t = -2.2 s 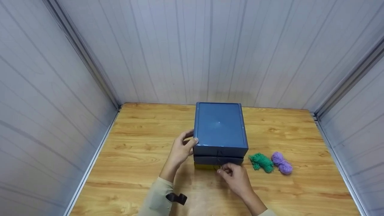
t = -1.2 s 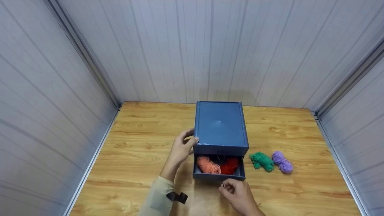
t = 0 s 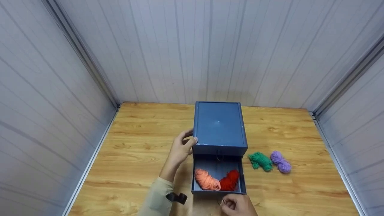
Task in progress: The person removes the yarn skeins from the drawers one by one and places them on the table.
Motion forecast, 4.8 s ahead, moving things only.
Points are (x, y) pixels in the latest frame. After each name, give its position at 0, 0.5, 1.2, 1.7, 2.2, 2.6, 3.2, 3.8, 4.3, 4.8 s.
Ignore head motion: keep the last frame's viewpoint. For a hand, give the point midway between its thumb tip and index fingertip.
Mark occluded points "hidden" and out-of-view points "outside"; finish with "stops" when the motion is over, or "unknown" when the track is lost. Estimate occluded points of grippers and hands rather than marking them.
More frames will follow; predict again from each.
right hand: (219, 204) (217, 206) (220, 204) (219, 194) (214, 182) (207, 176) (201, 175) (200, 177) (203, 175) (207, 174)

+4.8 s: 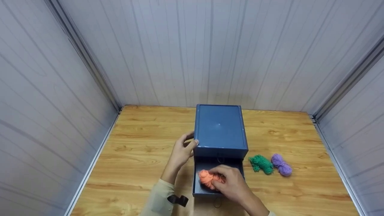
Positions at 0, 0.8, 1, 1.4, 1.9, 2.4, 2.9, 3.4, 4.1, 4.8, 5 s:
orange yarn skein: (211, 179) (233, 176) (240, 174) (255, 171) (258, 173) (259, 176) stops
right hand: (208, 176) (231, 172) (238, 170) (250, 167) (255, 169) (256, 172) (255, 173) (257, 171) (252, 167) (239, 169) (235, 172)

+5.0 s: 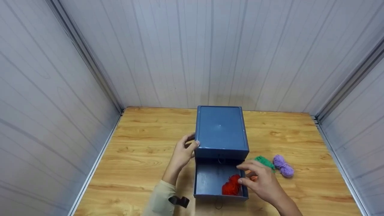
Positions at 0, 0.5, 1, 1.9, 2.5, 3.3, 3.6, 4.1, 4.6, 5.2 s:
red yarn skein: (232, 186) (231, 187) (229, 186) (224, 186) (223, 186) (224, 183) (226, 178) (235, 174) (250, 171) (273, 171)
right hand: (236, 173) (227, 184) (225, 183) (219, 185) (219, 184) (221, 180) (224, 176) (234, 173) (250, 169) (271, 167)

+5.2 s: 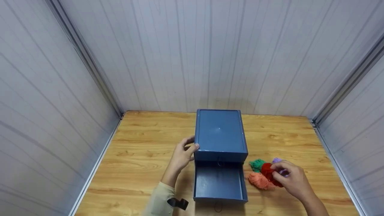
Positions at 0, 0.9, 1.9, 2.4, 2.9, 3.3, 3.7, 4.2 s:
red yarn skein: (272, 174) (283, 184) (283, 183) (282, 182) (286, 184) stops
right hand: (270, 170) (281, 180) (281, 180) (277, 176) (271, 176) (265, 179) (259, 181) (250, 186)

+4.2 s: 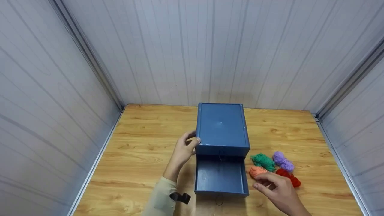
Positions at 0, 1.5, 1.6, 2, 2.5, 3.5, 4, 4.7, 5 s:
blue plastic drawer: (221, 176) (221, 176) (221, 176) (221, 176) (221, 176) (221, 176) (221, 172) (221, 168) (221, 165)
right hand: (251, 180) (230, 201) (229, 202) (225, 205) (222, 206) (218, 203) (219, 197) (219, 186) (218, 180)

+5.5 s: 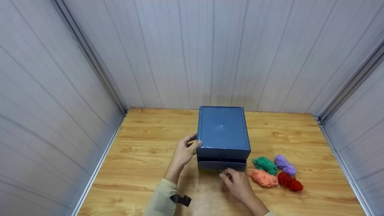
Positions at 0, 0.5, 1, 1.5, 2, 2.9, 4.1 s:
right hand: (219, 175) (221, 170) (220, 169) (222, 173) (220, 173) (219, 177) (219, 193)

